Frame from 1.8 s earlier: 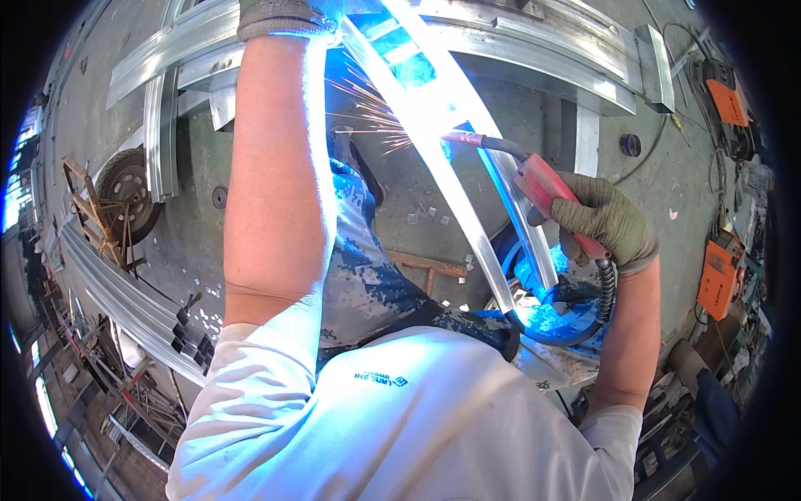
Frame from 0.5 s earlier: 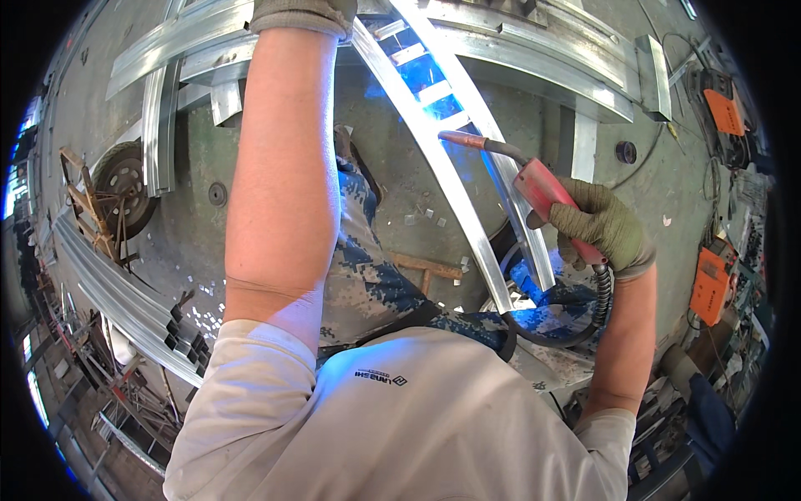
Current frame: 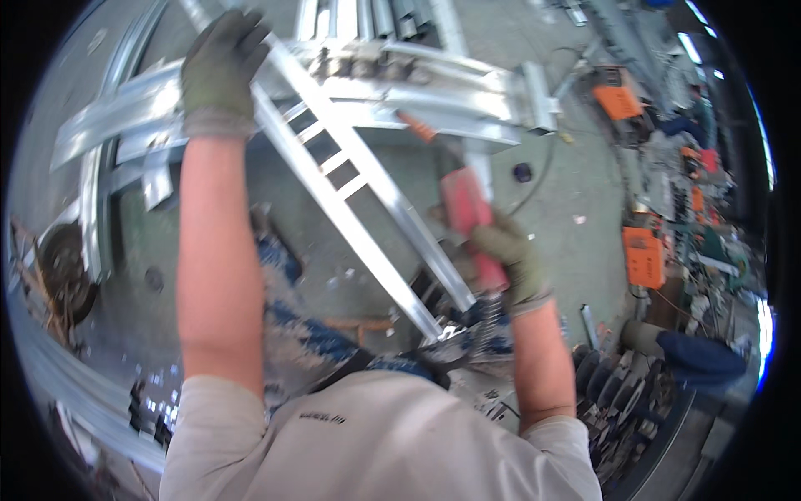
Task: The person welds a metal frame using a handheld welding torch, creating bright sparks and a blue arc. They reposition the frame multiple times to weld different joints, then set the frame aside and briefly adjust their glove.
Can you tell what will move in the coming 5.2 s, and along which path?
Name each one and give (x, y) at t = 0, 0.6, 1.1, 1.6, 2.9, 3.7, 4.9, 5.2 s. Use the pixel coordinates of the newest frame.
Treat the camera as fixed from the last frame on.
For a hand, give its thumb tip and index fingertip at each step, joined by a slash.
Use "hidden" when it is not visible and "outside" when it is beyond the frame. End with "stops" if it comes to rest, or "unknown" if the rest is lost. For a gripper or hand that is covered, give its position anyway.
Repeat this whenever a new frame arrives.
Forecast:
red-handled welding torch: (464, 200) (388, 215) (323, 195) (351, 175) (329, 166) stops
ladder-like metal frame: (335, 162) (316, 134) (319, 131) (297, 135) (276, 119) stops
left hand: (242, 27)/(239, 10) (221, 43)/(229, 38) (181, 57)/(196, 48) (169, 51)/(183, 44) (169, 52)/(184, 42) (167, 48)/(184, 37) stops
right hand: (477, 228)/(459, 200) (382, 240)/(370, 212) (309, 224)/(325, 190) (340, 197)/(352, 179) (318, 187)/(334, 169) stops

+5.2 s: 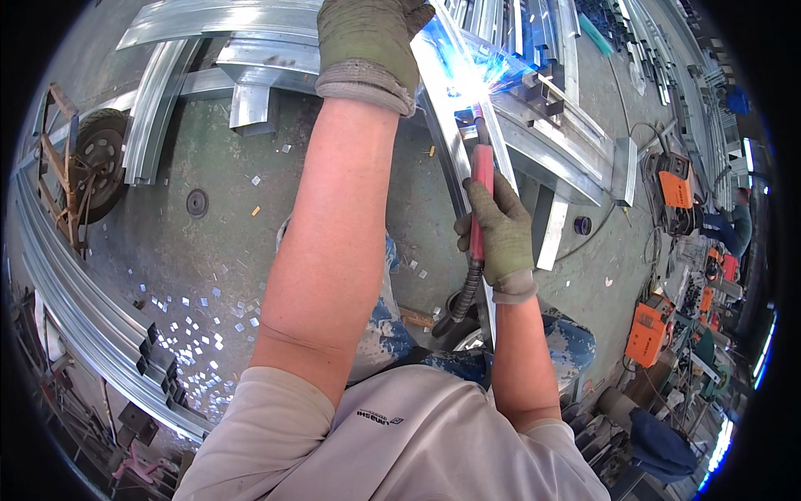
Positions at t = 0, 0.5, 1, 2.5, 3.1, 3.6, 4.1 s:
red-handled welding torch: (483, 165) (480, 167) (481, 168) (475, 172) (491, 196) stops
ladder-like metal frame: (462, 105) (462, 107) (464, 106) (464, 107) (474, 132) stops
right hand: (474, 187)/(477, 174) (470, 186)/(476, 172) (470, 187)/(478, 174) (464, 194)/(473, 176) (483, 217)/(485, 200) stops

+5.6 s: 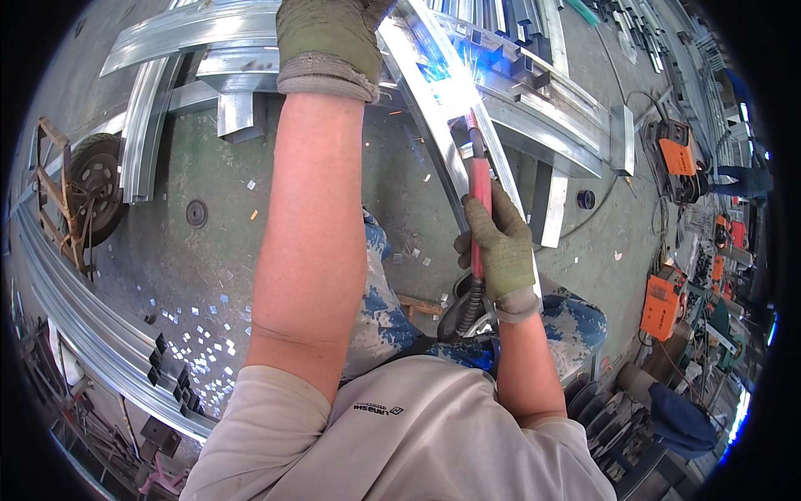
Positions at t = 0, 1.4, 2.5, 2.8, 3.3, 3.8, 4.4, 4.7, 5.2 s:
red-handled welding torch: (479, 178) (479, 178) (476, 180) (474, 181) (475, 183) (494, 219) stops
right hand: (471, 202)/(477, 183) (469, 201)/(477, 184) (465, 205)/(479, 185) (462, 205)/(478, 185) (463, 209)/(473, 187) (483, 248)/(494, 220) (480, 242)/(493, 217) (483, 245)/(494, 220) (489, 245)/(495, 221)

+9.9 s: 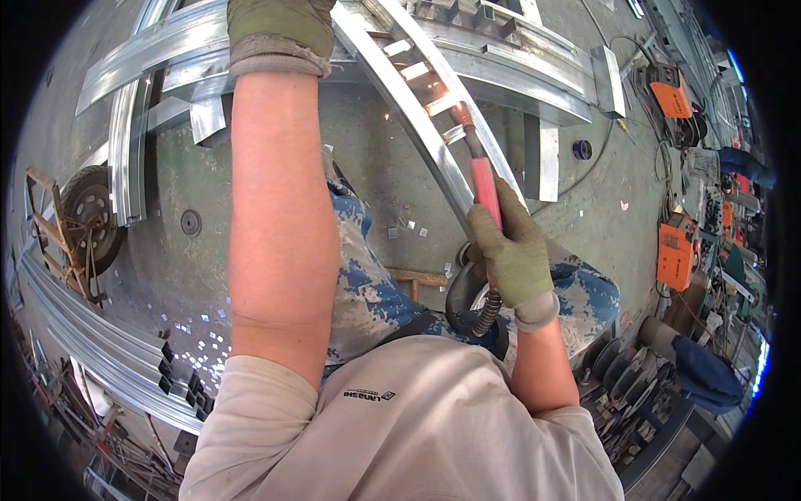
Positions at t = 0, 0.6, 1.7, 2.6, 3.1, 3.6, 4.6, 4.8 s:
red-handled welding torch: (483, 179) (479, 205) (486, 198) (488, 200) (492, 203) (480, 205) (480, 203) (485, 199)
right hand: (475, 210)/(485, 182) (472, 238)/(489, 209) (477, 231)/(487, 202) (481, 234)/(492, 205) (482, 236)/(495, 206) (474, 241)/(486, 210) (474, 239)/(492, 208) (478, 233)/(492, 205)

